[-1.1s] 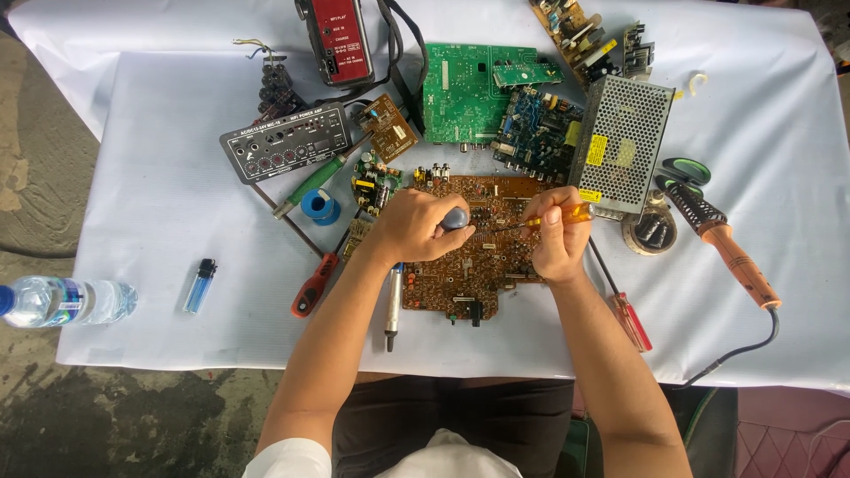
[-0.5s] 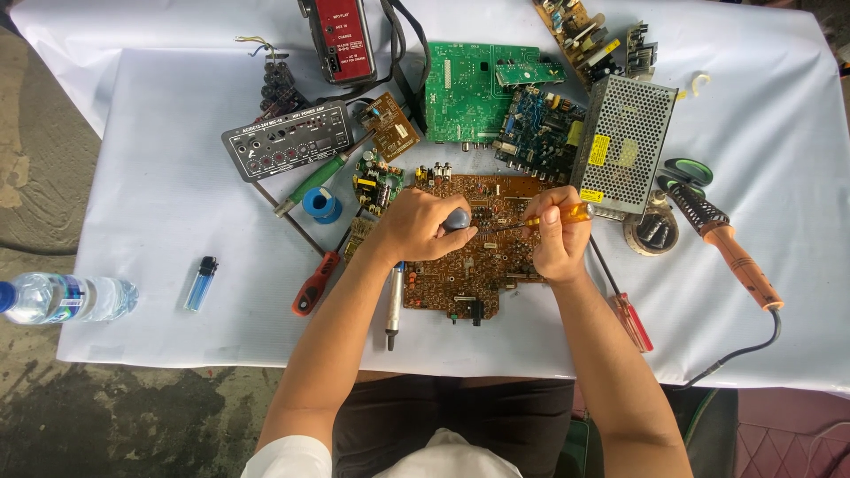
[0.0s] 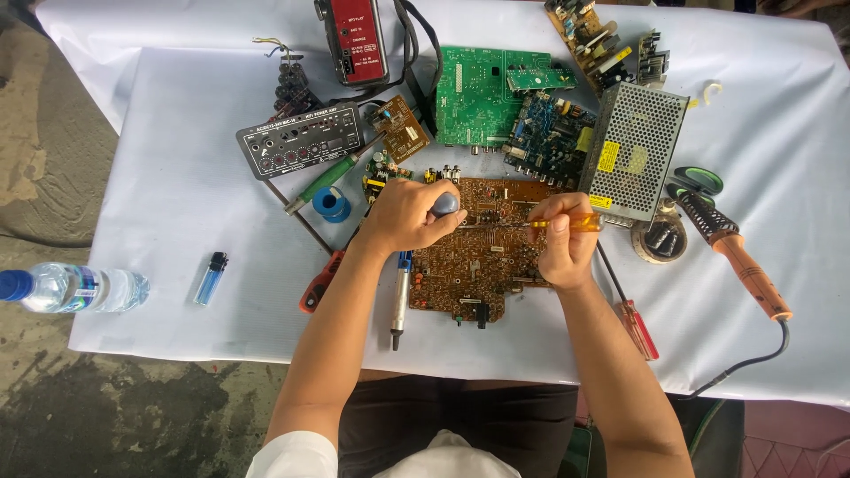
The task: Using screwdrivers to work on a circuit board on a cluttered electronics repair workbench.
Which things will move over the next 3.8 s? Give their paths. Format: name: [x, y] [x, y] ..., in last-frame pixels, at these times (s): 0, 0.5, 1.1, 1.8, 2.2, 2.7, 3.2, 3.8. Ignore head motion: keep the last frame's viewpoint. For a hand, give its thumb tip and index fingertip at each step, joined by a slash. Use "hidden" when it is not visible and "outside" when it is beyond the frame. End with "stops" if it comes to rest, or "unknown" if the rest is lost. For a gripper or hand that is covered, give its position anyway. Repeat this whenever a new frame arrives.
right hand: [564, 214]/[547, 217] [524, 217]/[523, 216] [529, 216]/[526, 216] [527, 218]/[526, 218] stops

